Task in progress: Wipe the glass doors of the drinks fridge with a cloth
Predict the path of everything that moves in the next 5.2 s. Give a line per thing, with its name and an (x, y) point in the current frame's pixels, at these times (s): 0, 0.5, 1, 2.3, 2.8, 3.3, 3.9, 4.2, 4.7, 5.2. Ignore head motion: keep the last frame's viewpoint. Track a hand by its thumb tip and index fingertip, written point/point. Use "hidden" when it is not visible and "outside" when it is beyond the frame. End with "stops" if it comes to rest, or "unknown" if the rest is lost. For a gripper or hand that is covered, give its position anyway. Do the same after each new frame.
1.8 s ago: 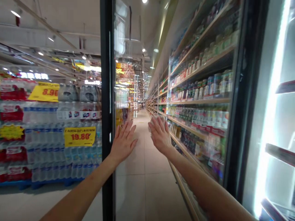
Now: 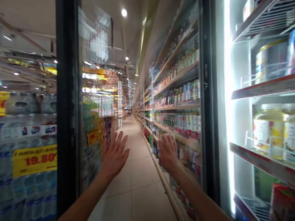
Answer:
small whitish cloth: (167, 140) (175, 136) (186, 128) (170, 108) (178, 97) (152, 91) (144, 81) (129, 82) (96, 86) (91, 132)
left hand: (129, 148)/(127, 135) (129, 148)/(128, 135) (130, 148)/(128, 134) (140, 123)/(140, 111) (138, 120)/(139, 108) (125, 112)/(123, 100) (111, 111)/(108, 99) (100, 108)/(97, 94) (66, 106)/(55, 86) (72, 122)/(66, 103)
right hand: (165, 148)/(162, 138) (169, 142)/(168, 132) (178, 134)/(181, 123) (166, 114)/(162, 105) (170, 101)/(170, 91) (149, 99)/(145, 89) (135, 91)/(131, 80) (121, 92)/(115, 82) (89, 102)/(83, 92) (87, 143)/(77, 135)

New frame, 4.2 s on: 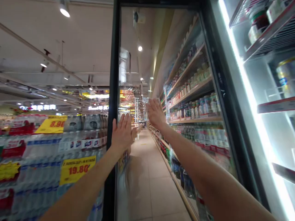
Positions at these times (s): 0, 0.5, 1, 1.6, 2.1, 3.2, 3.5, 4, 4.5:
small whitish cloth: (153, 104) (130, 110) (126, 147) (139, 155) (147, 168) (177, 156) (178, 153) (180, 153) (209, 156)
left hand: (135, 127)/(132, 116) (115, 127)/(110, 114) (118, 139)/(115, 125) (128, 160)/(128, 146) (137, 166)/(137, 152) (153, 160)/(151, 148) stops
right hand: (147, 113)/(142, 106) (126, 123)/(121, 115) (124, 156)/(118, 149) (137, 176)/(130, 167) (146, 178)/(138, 170) (176, 164)/(170, 154) (176, 161)/(173, 149) (178, 161)/(173, 151) (201, 163)/(201, 152)

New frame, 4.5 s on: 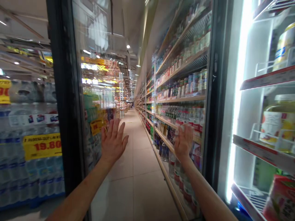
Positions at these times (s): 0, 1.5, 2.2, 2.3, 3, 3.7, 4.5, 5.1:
small whitish cloth: (184, 131) (158, 145) (148, 145) (138, 139) (128, 126) (112, 132) (141, 139) (129, 111)
left hand: (126, 136)/(124, 123) (130, 145)/(127, 133) (131, 152)/(131, 140) (134, 156)/(134, 144) (132, 137)/(135, 125) (118, 148)/(123, 139) (141, 147)/(149, 138) (139, 127)/(141, 115)
right hand: (176, 137)/(177, 127) (155, 152)/(150, 144) (143, 151)/(144, 142) (138, 151)/(140, 144) (168, 140)/(171, 130) stops

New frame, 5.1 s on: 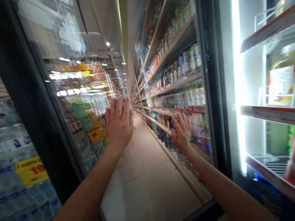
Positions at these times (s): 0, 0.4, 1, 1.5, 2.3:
small whitish cloth: (120, 104) (127, 101) (120, 127) (142, 147) (144, 101)
left hand: (137, 121)/(135, 106) (141, 120)/(144, 106) (128, 140)/(132, 127) (138, 155)/(148, 145) (154, 119)/(159, 106)

